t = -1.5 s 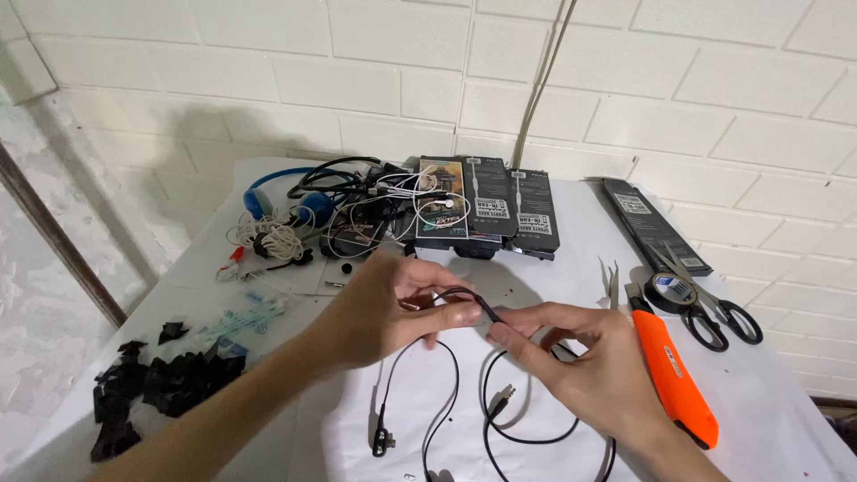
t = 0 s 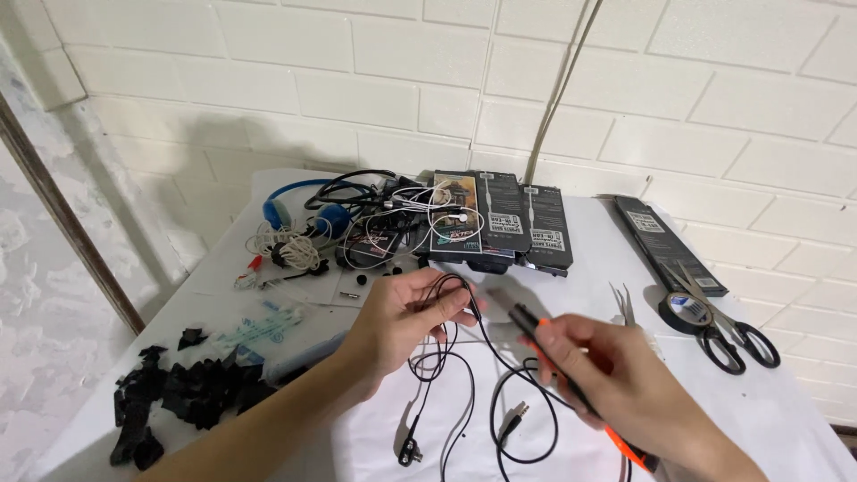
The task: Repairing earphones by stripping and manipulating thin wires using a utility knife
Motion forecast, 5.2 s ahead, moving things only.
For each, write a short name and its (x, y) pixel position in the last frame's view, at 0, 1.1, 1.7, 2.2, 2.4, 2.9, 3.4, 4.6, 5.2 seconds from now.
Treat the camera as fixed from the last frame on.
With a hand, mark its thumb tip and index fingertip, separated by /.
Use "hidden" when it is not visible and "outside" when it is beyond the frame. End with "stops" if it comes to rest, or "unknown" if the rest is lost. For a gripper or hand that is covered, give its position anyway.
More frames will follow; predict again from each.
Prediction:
orange utility knife: (583, 386) (578, 370) (576, 370) (574, 371) (573, 371) (573, 370) (562, 370) (570, 344) (563, 359)
black wired earphones: (439, 356) (439, 358) (440, 359) (441, 360) (441, 358) (440, 358) (439, 359) (444, 364) (442, 374)
black USB cable: (525, 412) (527, 416) (527, 416) (529, 419) (527, 417) (526, 417) (534, 430) (541, 432) (534, 433)
left hand: (465, 300)/(471, 295) (468, 303)/(466, 310) (471, 303)/(468, 304) (472, 308)/(476, 302) (468, 305)/(471, 298) (468, 304)/(472, 297) (468, 304)/(468, 294) (474, 320)/(475, 327) (482, 308)/(489, 337)
right hand: (541, 335)/(526, 360) (529, 348)/(514, 379) (531, 351)/(511, 355) (531, 355)/(514, 357) (530, 357)/(511, 352) (529, 352)/(510, 352) (523, 356)/(533, 390) (533, 326)/(524, 328) (505, 350)/(517, 365)

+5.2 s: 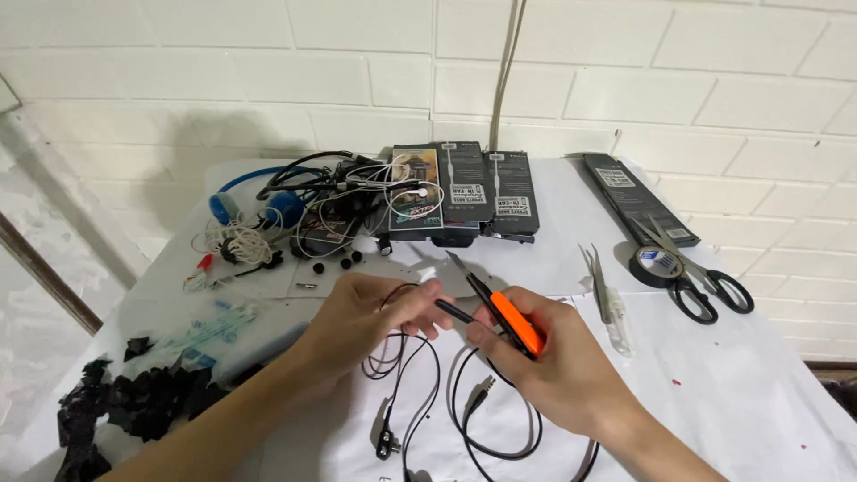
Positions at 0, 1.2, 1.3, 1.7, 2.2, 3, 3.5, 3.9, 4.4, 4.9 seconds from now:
orange utility knife: (522, 331) (535, 344) (538, 348) (538, 353) (539, 355) (525, 360) (523, 360) (538, 355) (546, 360) (538, 360)
black wired earphones: (403, 359) (406, 368) (407, 370) (408, 376) (408, 378) (410, 378) (411, 381) (409, 385) (416, 403) (421, 416)
black USB cable: (502, 408) (474, 327) (473, 326) (473, 338) (468, 342) (466, 348) (466, 349) (471, 349) (477, 374) (490, 387)
left hand: (438, 287)/(450, 316) (440, 298)/(453, 281) (442, 303)/(460, 285) (447, 308)/(466, 288) (448, 310)/(460, 290) (450, 315)/(461, 291) (450, 317)/(461, 300) (457, 319)/(466, 299) (469, 344)/(482, 310) (492, 361)/(473, 366)
right hand: (469, 327)/(482, 341) (493, 314)/(499, 355) (489, 321)/(495, 362) (486, 328)/(490, 364) (488, 335)/(492, 363) (485, 328)/(490, 372) (481, 327)/(486, 374) (501, 296)/(498, 347) (483, 328)/(490, 346) (498, 348)/(509, 371)

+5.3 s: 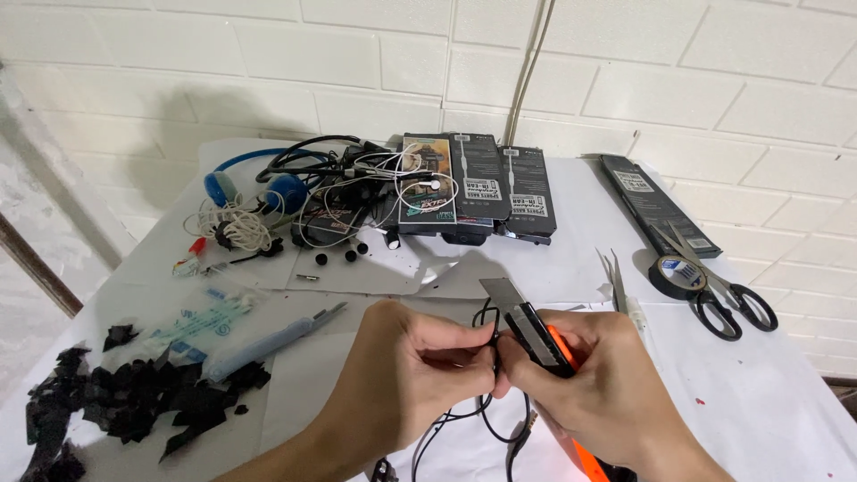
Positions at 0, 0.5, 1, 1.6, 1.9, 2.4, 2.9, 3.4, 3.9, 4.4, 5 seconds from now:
orange utility knife: (560, 374) (565, 372) (564, 362) (571, 362) (577, 369) (613, 348) (621, 377) stops
black wired earphones: (430, 428) (431, 410) (425, 399) (420, 386) stops
black USB cable: (506, 407) (508, 401) (502, 395) (508, 386) (517, 386) (541, 381) (533, 400) (530, 426) (538, 426) stops
small black plastic casing half: hidden hidden hidden (450, 324) (442, 328) (431, 290) (474, 254) hidden hidden hidden hidden
small black plastic casing half: hidden hidden hidden (484, 304) (497, 331) (497, 331) (497, 331) (487, 288) (478, 249) (478, 260) hidden
left hand: (500, 357)/(491, 390) (493, 342)/(488, 387) (486, 334)/(500, 306) (461, 315)/(468, 306) (461, 319)/(464, 308) (437, 282)/(439, 267) (486, 243)/(488, 241) (500, 336)/(510, 316) (467, 250)/(475, 273) (438, 251)/(451, 266) (472, 256)/(474, 281)
right hand: (508, 353)/(510, 393) (499, 328)/(504, 382) (492, 319)/(502, 372) (505, 315)/(505, 335) (502, 321)/(514, 350) (544, 286)/(573, 325) (529, 357)/(552, 368) (526, 379)/(530, 381) (527, 377)/(530, 378) (524, 377)/(533, 382) (531, 377)/(551, 385)

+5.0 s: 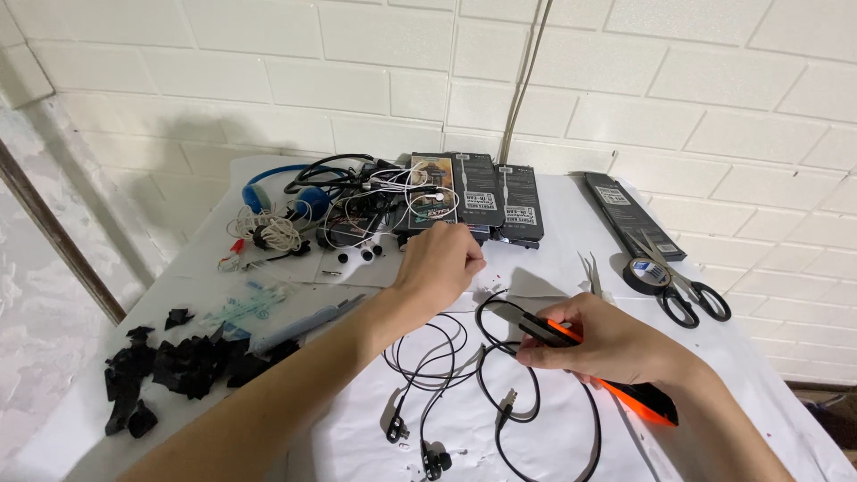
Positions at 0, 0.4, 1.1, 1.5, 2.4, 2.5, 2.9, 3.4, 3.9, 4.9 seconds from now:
orange utility knife: (591, 359) (591, 342) (620, 323) (675, 360) (592, 322) (582, 330) (597, 332) (599, 338) (601, 349) (601, 349)
black USB cable: (525, 384) (525, 376) (535, 370) (550, 391) (550, 427) stops
black rubber ear tip: (445, 461) (445, 461) (445, 461) (445, 461) (445, 461) (445, 461) (450, 450) (471, 313) (480, 314) (484, 310)
left hand: (473, 261)/(474, 283) (495, 262)/(468, 292) (534, 258)/(527, 261) (513, 258)/(486, 278) (416, 294)/(417, 293) (413, 302)/(404, 277) outside/(447, 454) (458, 296)/(467, 303) (472, 325)/(473, 306) (469, 315)/(479, 301)
right hand: (521, 360)/(538, 367) (521, 327)/(536, 334) (553, 305)/(556, 304) (616, 399)/(602, 387) (538, 302)/(534, 309) (516, 317)/(527, 334) (563, 278)/(556, 295) (536, 277)/(539, 277) (479, 328)/(475, 307) (482, 322)/(475, 343)

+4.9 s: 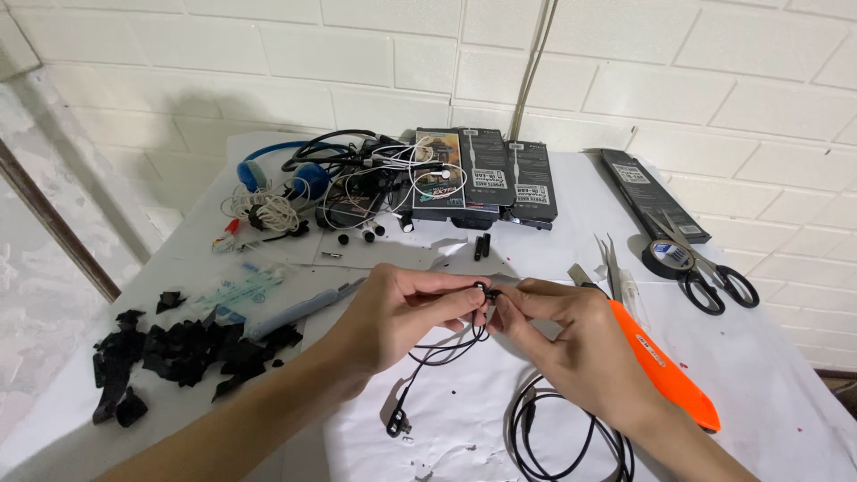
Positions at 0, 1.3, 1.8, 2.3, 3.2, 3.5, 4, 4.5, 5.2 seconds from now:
black wired earphones: (446, 344) (440, 337) (437, 338) (433, 328) stops
black rubber ear tip: (494, 295) (529, 263) (509, 242) (507, 245) (447, 243) (446, 247) (446, 247) (527, 247) hidden
black rubber ear tip: (368, 237) (368, 237) (368, 237) (368, 237) (432, 240) (433, 246) (433, 246) (433, 250) (449, 257)
left hand: (479, 300)/(489, 284) (465, 276)/(475, 276) (472, 287)/(470, 273) (353, 223)/(360, 213) (422, 237)/(420, 245) (425, 243)/(420, 243) (428, 240)/(425, 243) (430, 250)/(426, 242) (440, 257)/(439, 254)
right hand: (494, 307)/(485, 330) (530, 276)/(517, 288) (522, 254)/(516, 235) (513, 255)/(511, 243) (459, 264)/(454, 242) (458, 267)/(450, 246) (455, 268)/(450, 248) (539, 253)/(536, 247) (454, 283)/(454, 264)

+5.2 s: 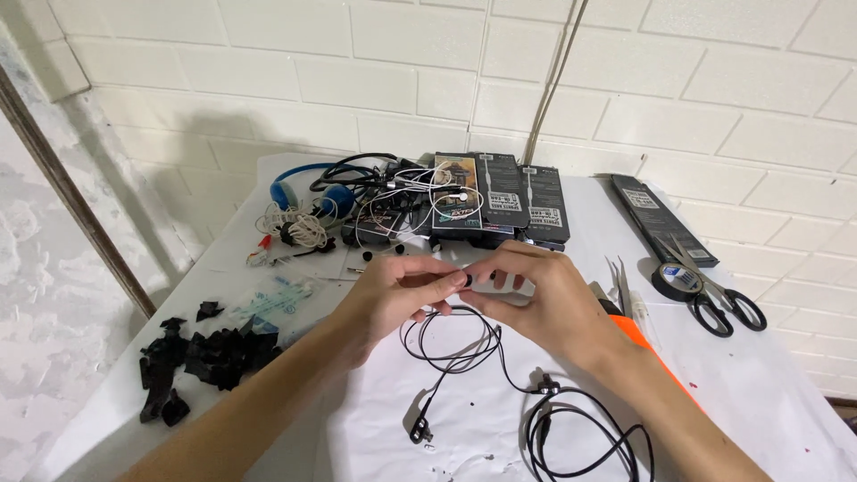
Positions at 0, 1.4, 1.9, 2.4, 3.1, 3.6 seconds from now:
black wired earphones: (453, 344) (465, 309) (459, 348) (423, 339) (456, 326) (476, 313)
black rubber ear tip: (467, 278) (525, 254) stops
left hand: (461, 279)/(458, 275) (445, 316)/(463, 311) (451, 327)/(443, 324) (496, 293)/(487, 301) (452, 303)/(449, 295) (458, 302)/(443, 304)
right hand: (473, 303)/(474, 285) (772, 217)/(607, 146) unknown

